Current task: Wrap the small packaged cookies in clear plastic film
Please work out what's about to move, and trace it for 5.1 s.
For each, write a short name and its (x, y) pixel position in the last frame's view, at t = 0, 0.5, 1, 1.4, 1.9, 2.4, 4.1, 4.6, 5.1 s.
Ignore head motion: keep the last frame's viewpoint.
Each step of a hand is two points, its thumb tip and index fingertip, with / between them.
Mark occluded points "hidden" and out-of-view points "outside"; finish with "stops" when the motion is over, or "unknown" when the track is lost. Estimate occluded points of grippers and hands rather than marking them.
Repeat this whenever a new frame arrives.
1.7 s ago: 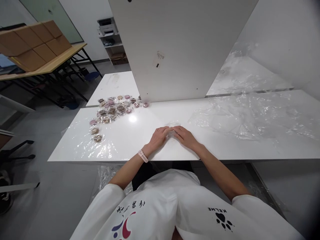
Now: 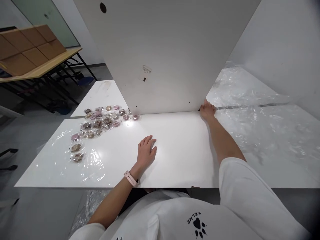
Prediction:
clear plastic film sheet: hidden (253, 147) (146, 168) (146, 161) (161, 164) (167, 151) (172, 157) stops
left hand: (153, 148)/(156, 142) (154, 148)/(157, 143) (108, 152)/(122, 153) (113, 143)/(117, 141) (148, 176)/(142, 158) (119, 144)/(123, 141) (146, 196)/(143, 175) (126, 142)/(129, 134) (161, 191)/(165, 184)
right hand: (201, 106)/(204, 100) (231, 140)/(229, 138) (163, 192)/(160, 187) (177, 156)/(174, 148) (186, 156)/(183, 146) (187, 136)/(188, 129) unknown

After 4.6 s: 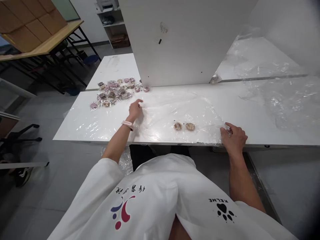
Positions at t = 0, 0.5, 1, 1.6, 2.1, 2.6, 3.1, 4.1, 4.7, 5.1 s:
clear plastic film sheet: (180, 119) (180, 118) (174, 112) (164, 114) (166, 112) (165, 113) (156, 110) (162, 110) (158, 110) (165, 109)
small packaged brown cookie: (178, 127) (178, 127) (178, 127) (173, 126) (168, 118) hidden hidden hidden hidden hidden
small packaged brown cookie: (190, 127) (190, 127) (190, 127) (190, 127) (175, 115) hidden hidden hidden hidden hidden
left hand: (139, 107)/(142, 101) (171, 143)/(175, 138) (160, 134)/(164, 133) (168, 129)/(173, 122) (156, 110)/(158, 110) (177, 124)/(178, 116) (175, 126)/(178, 121) (169, 133)/(176, 122) (173, 128)/(174, 125) (172, 129)/(174, 128)
right hand: (223, 128)/(226, 123) (228, 134)/(234, 138) (220, 98)/(218, 94) (185, 121)/(180, 111) (179, 114)/(179, 113) (202, 114)/(201, 115) (177, 113)/(177, 108) (173, 129)/(169, 127) (163, 107)/(163, 100) (163, 99)/(161, 96)

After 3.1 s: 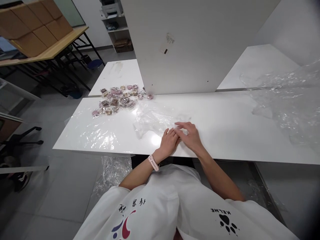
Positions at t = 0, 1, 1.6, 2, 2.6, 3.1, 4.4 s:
clear plastic film sheet: (160, 121) (166, 121) (162, 122) (169, 120) (179, 134) (182, 127) (225, 99)
left hand: (180, 138)/(182, 133) (174, 146)/(181, 135) (177, 141)/(179, 138) (177, 142)/(179, 141) (176, 142)/(179, 140) (180, 127)/(178, 124) (167, 119)/(166, 112)
right hand: (182, 127)/(182, 121) (177, 142)/(173, 139) (168, 121)/(167, 112) (167, 110)/(165, 106) (175, 149)/(169, 132) (184, 127)/(183, 126) (223, 99)/(224, 95)

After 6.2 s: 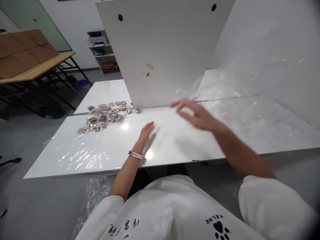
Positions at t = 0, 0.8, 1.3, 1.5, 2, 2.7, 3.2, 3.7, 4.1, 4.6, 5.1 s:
clear plastic film sheet: (202, 93) (160, 137) (165, 138) (165, 136) (165, 136) (165, 136) (167, 135) (166, 131) (168, 129) (167, 128) (167, 131)
small packaged dark cookies: hidden hidden hidden hidden (118, 117) (167, 140) (168, 139) (168, 139) (168, 139) (167, 137) (168, 141)
right hand: (179, 111)/(178, 114) (172, 159)/(169, 155) (171, 130)/(175, 121) (179, 129)/(183, 122) (178, 122)/(181, 116) (184, 126)/(184, 120) (180, 158)/(176, 156) (177, 147)/(177, 134) (191, 137)/(188, 133) (175, 136)/(170, 134) (174, 144)/(171, 136)

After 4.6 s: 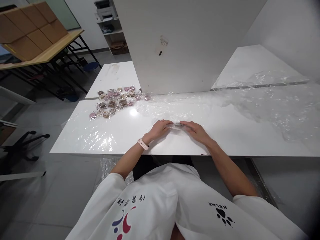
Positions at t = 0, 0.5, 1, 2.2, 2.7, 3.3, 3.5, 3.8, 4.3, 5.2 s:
clear plastic film sheet: (176, 117) (176, 121) (176, 121) (185, 123) (195, 121) (174, 117) (177, 126) (177, 129) (175, 126) (280, 72)
small packaged dark cookies: (176, 127) (176, 131) (176, 124) hidden hidden hidden (178, 134) (177, 134) (175, 126) (280, 72)
left hand: (170, 127)/(173, 126) (169, 134)/(174, 127) (171, 120)/(169, 122) (184, 132)/(186, 127) (185, 135)/(186, 126) (179, 134)/(182, 131) (175, 135)/(178, 130) (174, 136)/(177, 126) (175, 119)/(173, 119) (167, 125)/(166, 118)
right hand: (185, 127)/(180, 124) (183, 135)/(180, 127) (181, 121)/(182, 118) (182, 131)/(189, 113) (226, 113)/(221, 120) (172, 128)/(168, 124) (173, 138)/(167, 125) (174, 140)/(169, 129) (178, 120)/(178, 115) (274, 70)/(285, 66)

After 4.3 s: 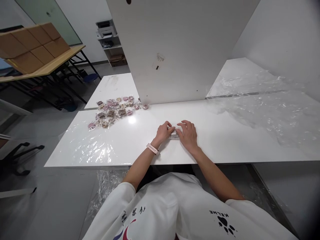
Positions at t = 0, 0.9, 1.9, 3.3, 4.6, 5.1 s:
clear plastic film sheet: (174, 133) (267, 81) hidden hidden hidden hidden
small packaged dark cookies: (174, 134) (267, 81) hidden hidden hidden hidden
clear plastic film sheet: hidden hidden (216, 104) (156, 142) (172, 145) (176, 139)
left hand: (174, 127)/(172, 127) (166, 133)/(166, 127) unknown
right hand: (177, 129)/(177, 124) (261, 81)/(271, 77) (194, 117)/(192, 117) (150, 135)/(145, 125) (183, 127)/(183, 128) (178, 129)/(176, 122)

